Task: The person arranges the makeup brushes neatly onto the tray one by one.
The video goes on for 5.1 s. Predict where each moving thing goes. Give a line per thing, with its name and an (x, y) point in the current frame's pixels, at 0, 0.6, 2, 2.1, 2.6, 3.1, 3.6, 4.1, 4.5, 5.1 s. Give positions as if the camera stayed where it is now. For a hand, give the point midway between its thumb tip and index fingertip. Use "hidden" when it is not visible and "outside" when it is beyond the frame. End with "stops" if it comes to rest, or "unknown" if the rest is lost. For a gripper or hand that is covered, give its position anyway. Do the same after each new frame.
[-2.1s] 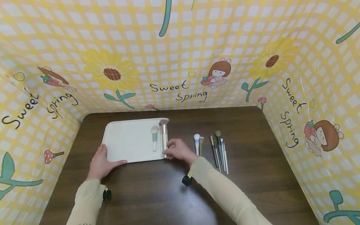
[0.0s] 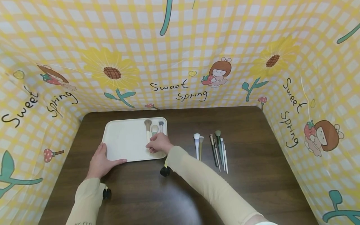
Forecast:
right hand: (143, 143) (143, 148) (142, 146) (141, 145) (145, 137) (148, 133) (152, 130) (157, 130) (162, 130) (171, 130)

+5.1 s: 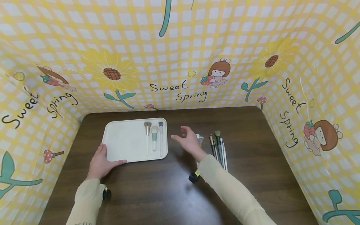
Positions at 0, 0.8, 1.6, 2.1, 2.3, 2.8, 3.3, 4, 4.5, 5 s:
pale lavender brush with white bristles: (197, 136) (197, 136) (197, 136) (197, 136) (196, 151) (195, 151) (192, 150) stops
right hand: (171, 130) (180, 131) (189, 138) (189, 146) (190, 148) (190, 152) (187, 152) (184, 153) stops

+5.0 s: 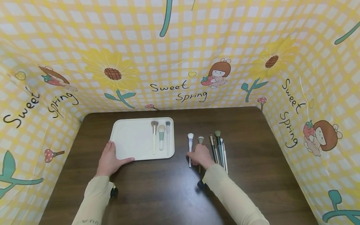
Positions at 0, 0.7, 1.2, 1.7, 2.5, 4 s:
pale lavender brush with white bristles: (190, 149) (189, 145) (185, 144) (182, 143) (173, 145) (159, 143)
right hand: (184, 155) (182, 153) (179, 151) (176, 150) (168, 155) (153, 153)

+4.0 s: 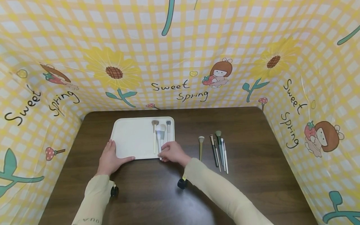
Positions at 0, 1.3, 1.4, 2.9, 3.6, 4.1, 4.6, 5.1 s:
pale lavender brush with white bristles: (159, 142) (148, 138) stops
right hand: (154, 153) (142, 147) (142, 148) (142, 148) (147, 133) (155, 130) (170, 130) (186, 134)

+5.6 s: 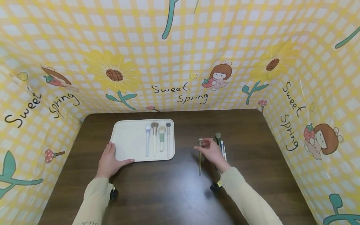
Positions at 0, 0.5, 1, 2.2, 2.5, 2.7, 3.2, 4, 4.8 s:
olive-handled makeup brush: (200, 156) (200, 156) (199, 156) (198, 155) (197, 155) (198, 155) (198, 156) (198, 150) (199, 146)
right hand: (193, 143) (193, 153) (193, 158) (192, 161) (191, 161) (191, 161) (191, 161) (191, 157) (190, 154)

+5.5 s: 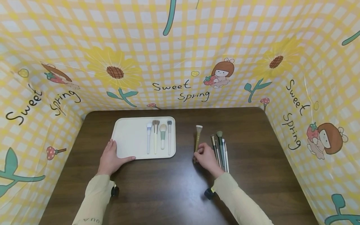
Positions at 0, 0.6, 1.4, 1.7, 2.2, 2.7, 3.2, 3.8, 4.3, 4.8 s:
olive-handled makeup brush: (197, 144) (191, 144) (179, 143) (175, 144) (168, 144) (162, 143) (157, 142) (149, 140) (144, 138) (142, 139)
right hand: (190, 150) (185, 149) (174, 150) (170, 152) (162, 151) (156, 150) (150, 152) (143, 149) (137, 145) (135, 144)

